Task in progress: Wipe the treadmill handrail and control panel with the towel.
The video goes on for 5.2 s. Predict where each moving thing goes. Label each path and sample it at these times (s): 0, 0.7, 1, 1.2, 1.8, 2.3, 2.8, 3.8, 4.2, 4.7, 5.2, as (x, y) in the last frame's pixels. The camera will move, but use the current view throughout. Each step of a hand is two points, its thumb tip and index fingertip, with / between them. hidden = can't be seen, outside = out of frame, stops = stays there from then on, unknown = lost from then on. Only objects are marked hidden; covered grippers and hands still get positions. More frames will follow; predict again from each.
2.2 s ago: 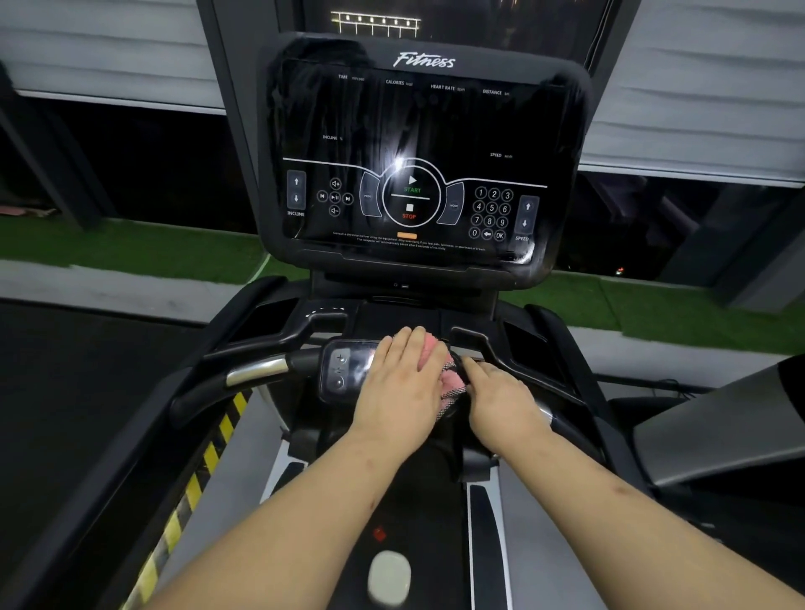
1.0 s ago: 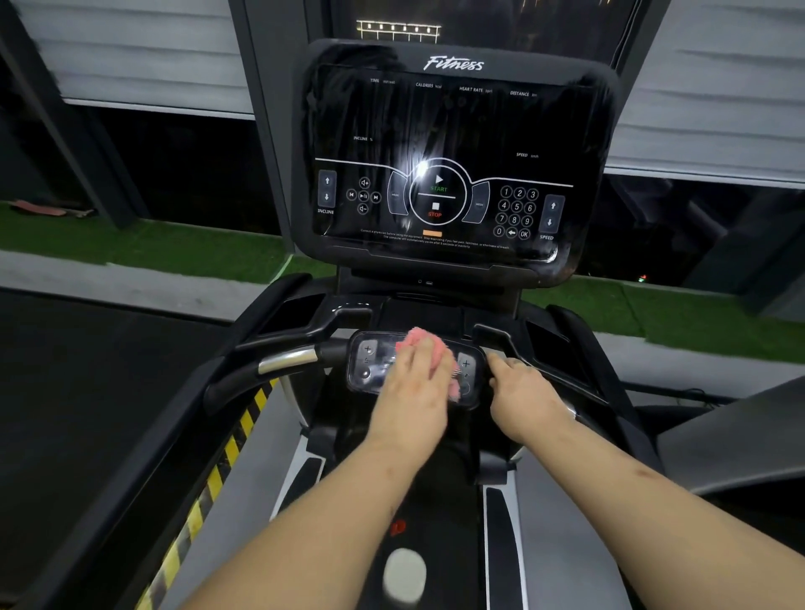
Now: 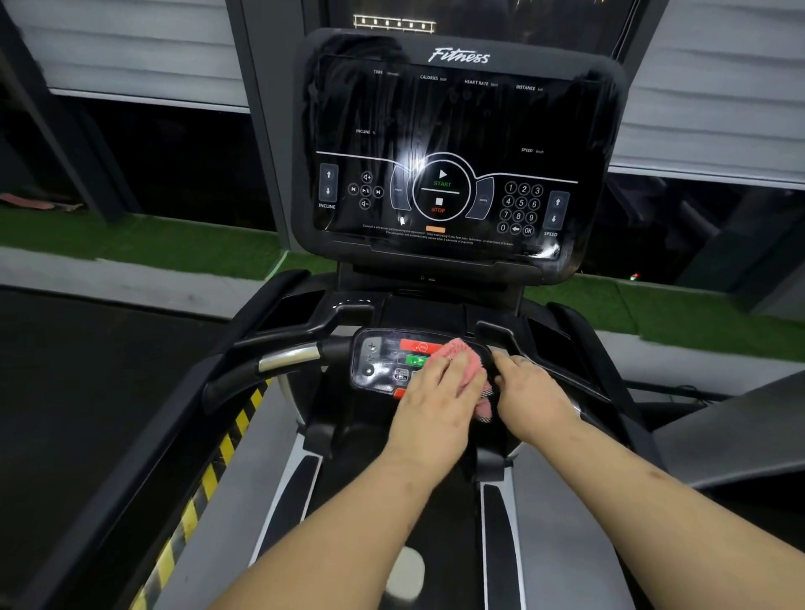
pink towel: (463, 365) (450, 342) (457, 344) (449, 346) (434, 343) (475, 355) (464, 385) (444, 364) (377, 356) (450, 353) (434, 339)
left hand: (457, 414)/(472, 372) (453, 395)/(470, 356) (438, 388)/(459, 341) (436, 368)/(446, 320) (418, 350)/(424, 316) (461, 375)/(468, 331) (468, 435)/(488, 382) (452, 411)/(467, 355) (384, 394)/(385, 344) (466, 399)/(477, 344) (422, 351)/(426, 307)

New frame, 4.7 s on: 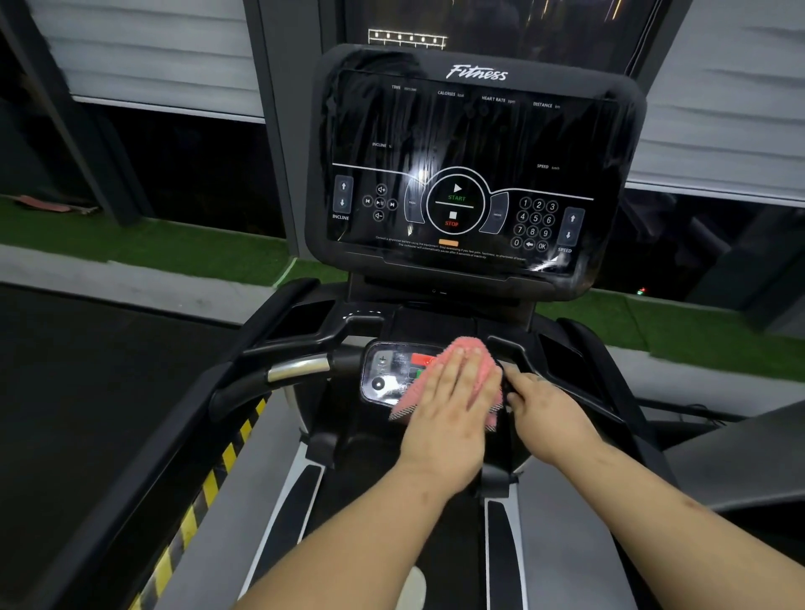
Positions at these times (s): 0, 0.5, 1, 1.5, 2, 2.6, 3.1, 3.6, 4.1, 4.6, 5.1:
pink towel: (463, 369) (447, 354) (370, 363) (287, 374) (330, 352) (270, 377) (302, 356) (313, 360) (269, 374) (346, 354) (307, 361)
left hand: (478, 417)/(491, 361) (435, 366)/(439, 321) (360, 360)/(364, 334) (281, 389)/(288, 354) (337, 385)/(346, 349) (265, 381)/(268, 354) (311, 374)/(319, 346) (308, 377)/(309, 341) (264, 378)/(263, 349) (345, 364)/(351, 335) (300, 371)/(301, 337)
right hand: (511, 391)/(503, 365) (514, 391)/(507, 361) (522, 388)/(506, 363) (363, 351)/(364, 325) (359, 359)/(353, 330) (360, 353)/(355, 331) (359, 356)/(354, 339) (360, 352)/(355, 318) (357, 350)/(353, 320) (349, 342)/(348, 320) (358, 349)/(352, 336)

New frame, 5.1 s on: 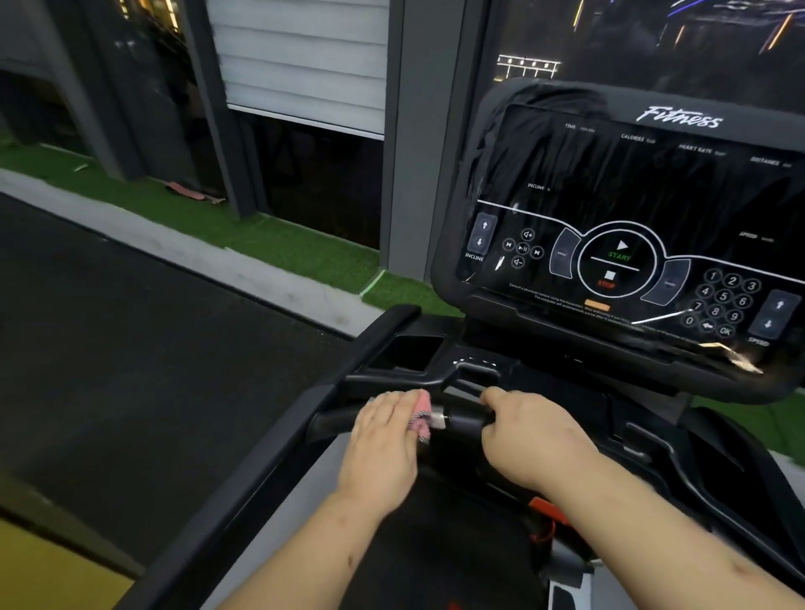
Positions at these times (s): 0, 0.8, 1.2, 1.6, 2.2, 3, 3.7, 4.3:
pink towel: (420, 413) (352, 365) (382, 374) (421, 381) (431, 373) (440, 369) (482, 361) (471, 364)
left hand: (412, 423)/(417, 384) (327, 396)/(354, 352) (372, 377)/(387, 352) (415, 387)/(433, 363) (436, 375)/(431, 355) (433, 370)/(439, 345) (471, 376)/(490, 355) (453, 369)/(483, 345)
right hand: (489, 420)/(479, 400) (425, 407)/(428, 402) (406, 402)/(418, 401) (400, 392)/(417, 405) (472, 379)/(492, 362) (502, 401)/(519, 387) (504, 399)/(518, 367) (503, 334)/(502, 306)

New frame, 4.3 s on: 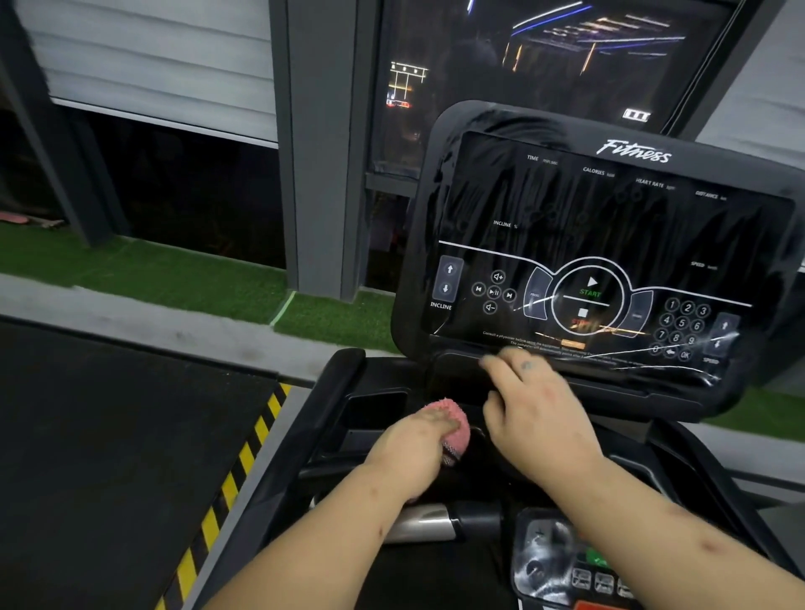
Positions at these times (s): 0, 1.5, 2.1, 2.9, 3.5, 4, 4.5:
pink towel: (450, 426) (499, 426) (443, 418) (425, 441) (422, 426) (425, 397) (394, 366)
left hand: (431, 436)/(459, 401) (487, 432)/(508, 407) (437, 447)/(435, 420) (390, 449)/(413, 414) (406, 436)/(402, 388) (406, 393)/(413, 364) (421, 383)/(417, 361)
right hand: (496, 399)/(488, 364) (525, 373)/(499, 352) (527, 371)/(497, 350) (458, 364)/(455, 344) (465, 375)/(452, 345) stops

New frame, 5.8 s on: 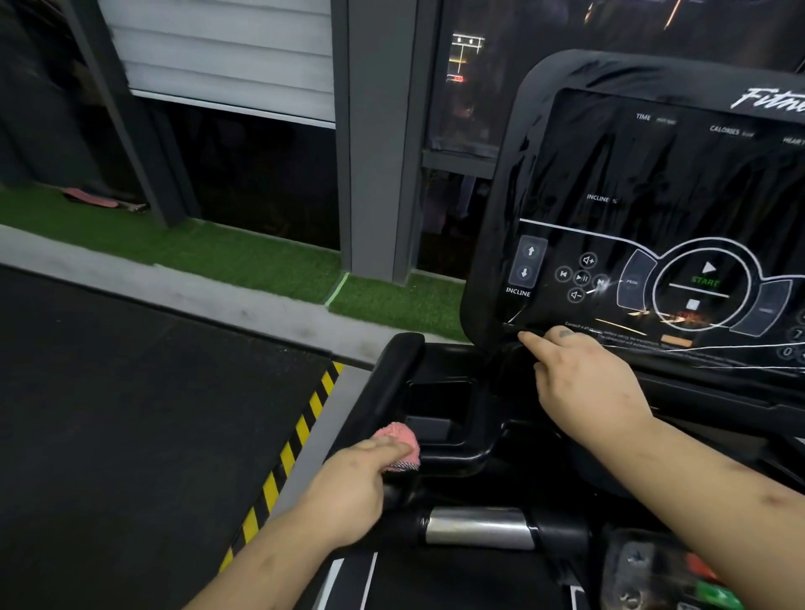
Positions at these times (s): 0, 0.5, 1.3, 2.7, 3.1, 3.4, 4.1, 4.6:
pink towel: (398, 447) (440, 445) (351, 430) (408, 341) (396, 374) (354, 429) (397, 390) (489, 464)
left hand: (365, 466)/(408, 433) (408, 467)/(454, 431) (343, 467)/(360, 414) (401, 367)/(418, 330) (379, 405)/(406, 367) (333, 467)/(361, 420) (377, 414)/(403, 380) (471, 471)/(505, 447)
right hand: (542, 361)/(527, 329) (541, 361)/(526, 330) (490, 378)/(484, 339) (488, 394)/(484, 343) (494, 396)/(485, 343) (492, 394)/(485, 345) (501, 400)/(486, 351) (514, 394)/(488, 359)

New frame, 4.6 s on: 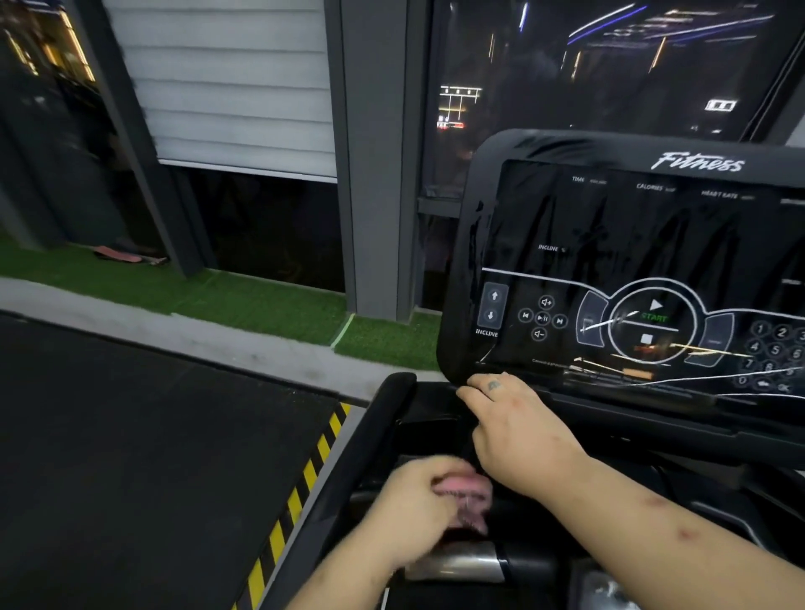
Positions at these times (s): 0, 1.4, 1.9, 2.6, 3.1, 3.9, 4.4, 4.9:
pink towel: (465, 497) (534, 223) (538, 200) (576, 153) (511, 138) (594, 334) (551, 173) (532, 351)
left hand: (449, 504)/(480, 480) (512, 228)/(520, 208) (519, 210)/(528, 185) (555, 181)/(562, 143) (492, 166)/(491, 126) (548, 363)/(590, 325) (521, 194)/(538, 158) (489, 373)/(531, 335)
right hand: (484, 427)/(464, 395) (535, 404)/(507, 366) (594, 246)/(600, 189) (675, 218)/(676, 148) (698, 214)/(689, 149) (748, 237)/(736, 173) (749, 238)/(738, 172) (744, 241)/(735, 176)

